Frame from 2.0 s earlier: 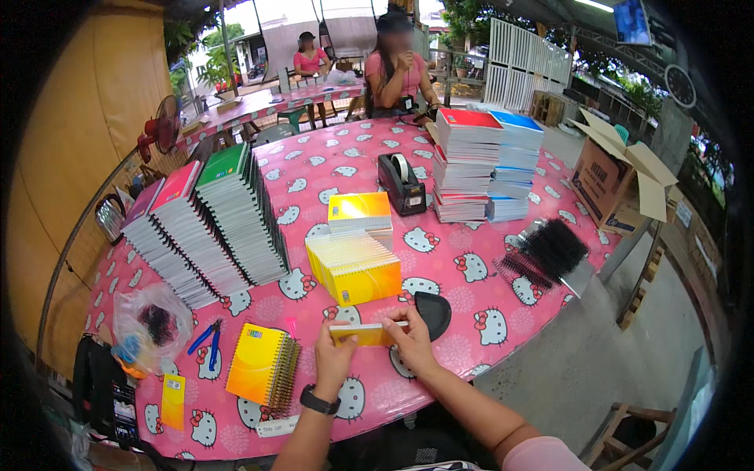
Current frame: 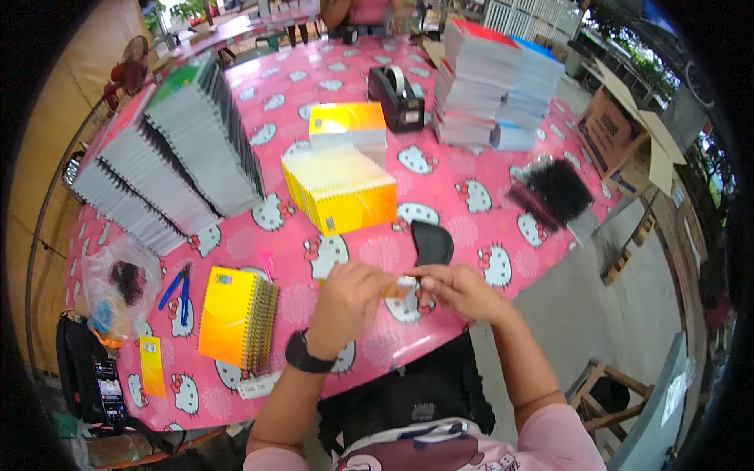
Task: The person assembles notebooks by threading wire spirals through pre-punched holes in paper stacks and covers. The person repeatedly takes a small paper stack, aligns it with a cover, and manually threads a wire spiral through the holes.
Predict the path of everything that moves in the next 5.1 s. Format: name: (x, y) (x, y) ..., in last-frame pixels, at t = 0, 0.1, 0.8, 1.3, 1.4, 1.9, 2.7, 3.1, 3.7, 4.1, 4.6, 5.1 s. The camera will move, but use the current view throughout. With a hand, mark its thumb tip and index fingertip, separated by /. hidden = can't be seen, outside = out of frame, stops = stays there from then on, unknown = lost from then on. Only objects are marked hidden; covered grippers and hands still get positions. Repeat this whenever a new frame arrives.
small yellow notebook: (391, 288) (329, 290) (328, 290) (329, 287) (329, 284) (374, 303) (351, 293) (353, 294) (398, 295) (395, 296) (371, 290) (367, 288)
black rounded pad: (432, 244) (432, 244) (423, 254) (411, 258) (416, 256) (418, 306) (393, 298) (395, 289) (466, 237) stops
black wire spiral: (419, 284) (424, 294) (435, 322) (433, 317) (426, 321) (429, 327) (413, 324) (408, 319) (413, 288) (409, 289) (374, 284) (439, 272)
left hand: (377, 294)/(391, 281) (397, 300)/(402, 284) (401, 324)/(399, 307) (403, 329)/(404, 304) (403, 328)/(398, 304) (387, 317)/(378, 303) (366, 311)/(348, 285) (369, 309)/(354, 282) (382, 294)/(371, 278) (371, 293)/(367, 277) (359, 293)/(362, 280) (359, 290)/(358, 277)
right hand: (423, 304)/(413, 281) (423, 304)/(410, 265) (424, 287)/(416, 241) (410, 285)/(412, 244) (416, 285)/(417, 248) (424, 306)/(412, 295) (402, 299)/(390, 283) (396, 298)/(385, 282) (458, 253)/(481, 222) (502, 213)/(571, 147) (382, 300)/(380, 284) (375, 288)/(372, 271)

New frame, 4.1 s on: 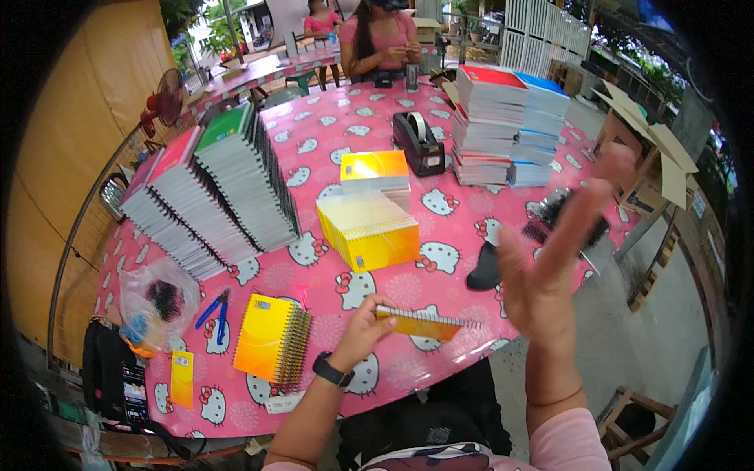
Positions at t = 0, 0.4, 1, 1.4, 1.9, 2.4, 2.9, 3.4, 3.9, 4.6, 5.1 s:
small yellow notebook: (418, 325) (396, 319) (393, 317) (393, 316) (391, 316) (390, 321) (393, 322) (381, 350) (266, 326) (260, 335) (260, 335)
small yellow notebook: (384, 248) (384, 248) (384, 248) (384, 248) (384, 248) (384, 248) (384, 248) (384, 248) (384, 248) (377, 251) (392, 263)
black wire spiral: (430, 318) (400, 312) (458, 302) (456, 302) (455, 303) (455, 311) (406, 321) (352, 330) (297, 336) (282, 341) (282, 341)
left hand: (396, 320)/(393, 306) (385, 320)/(388, 309) (385, 318)/(385, 306) (382, 314)/(381, 304) (382, 312)/(380, 303) (379, 313)/(377, 305) (384, 311)/(379, 308) (365, 343)/(351, 329) (232, 347)/(226, 337) (210, 364)/(206, 352) (374, 269)/(356, 250)
right hand: (496, 247)/(540, 189) (405, 326)/(404, 312) (400, 315)/(397, 300) (397, 315)/(391, 302) (393, 317)/(391, 302) (385, 318)/(387, 303) (386, 317)/(389, 308) (359, 346)/(361, 331) (300, 286)/(295, 266) (375, 248)/(370, 229) (415, 264)/(422, 255)

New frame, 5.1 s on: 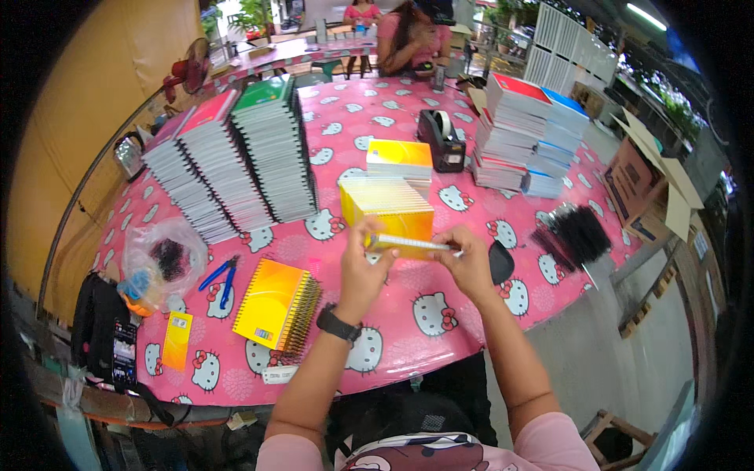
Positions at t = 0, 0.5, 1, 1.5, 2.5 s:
small yellow notebook: (410, 246) (436, 279) (442, 294) (444, 299) (441, 302)
black wire spiral: hidden hidden hidden (540, 242) (466, 303)
left hand: (393, 249)/(378, 228) (429, 278)/(436, 266) (424, 294)/(436, 281) (431, 298)/(439, 287) (432, 300)/(437, 291)
right hand: (431, 251)/(437, 243) (452, 261)/(451, 256) (543, 255)/(552, 248) (541, 246)/(544, 231) (470, 300)/(466, 291)

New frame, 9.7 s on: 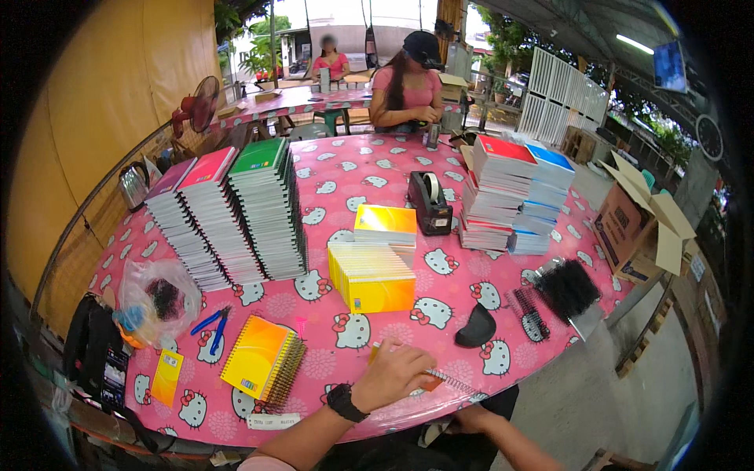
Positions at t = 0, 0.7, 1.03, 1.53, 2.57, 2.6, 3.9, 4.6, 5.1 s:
small yellow notebook: (424, 378) (421, 377) (421, 378) (411, 374) (410, 366) (409, 365) (390, 371) (313, 391) (279, 350)
black rounded pad: (476, 327) (473, 329) (467, 325) (447, 362) (438, 352) (431, 353) (459, 357) stops
black wire spiral: (454, 382) (450, 381) (451, 381) (436, 382) (427, 364) (423, 365) (393, 360) (305, 371) (297, 358)
left hand: (431, 379)/(431, 367) (429, 377)/(429, 365) (430, 380)/(431, 366) (413, 379)/(411, 368) (406, 364)/(393, 348) (406, 364)/(393, 349) (393, 364)/(383, 354) (316, 377)/(288, 363) (271, 381)/(245, 340)
right hand: (443, 427)/(440, 407) (470, 352)/(481, 321) (460, 345)/(469, 319) (452, 375)/(440, 365) (434, 357)/(431, 348) (432, 358)/(428, 351) (387, 364)/(397, 350) (311, 376)/(306, 362) (312, 292)/(304, 288)

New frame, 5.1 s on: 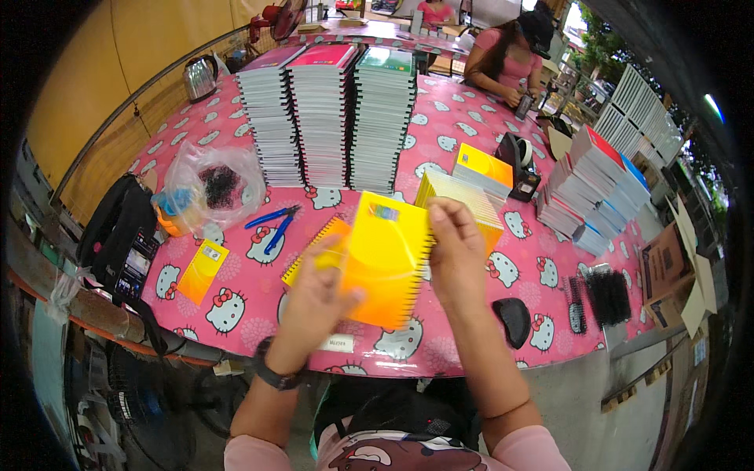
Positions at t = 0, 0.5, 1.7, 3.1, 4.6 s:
small yellow notebook: (384, 259) (334, 265) (352, 235) stops
small yellow notebook: (489, 238) (489, 238) (474, 230) (496, 294) (448, 280)
black wire spiral: (419, 270) (314, 248) (333, 220) stops
black wire spiral: hidden hidden hidden (572, 289) (498, 342)
left hand: (365, 292)/(338, 241) (283, 255)/(306, 246) (326, 248)/(312, 220) (467, 300)/(483, 295) (480, 336)/(481, 323)
right hand: (438, 208)/(428, 202) (370, 237)/(363, 231) (481, 231)/(488, 217) (571, 293)/(574, 287) (517, 319)/(522, 313)

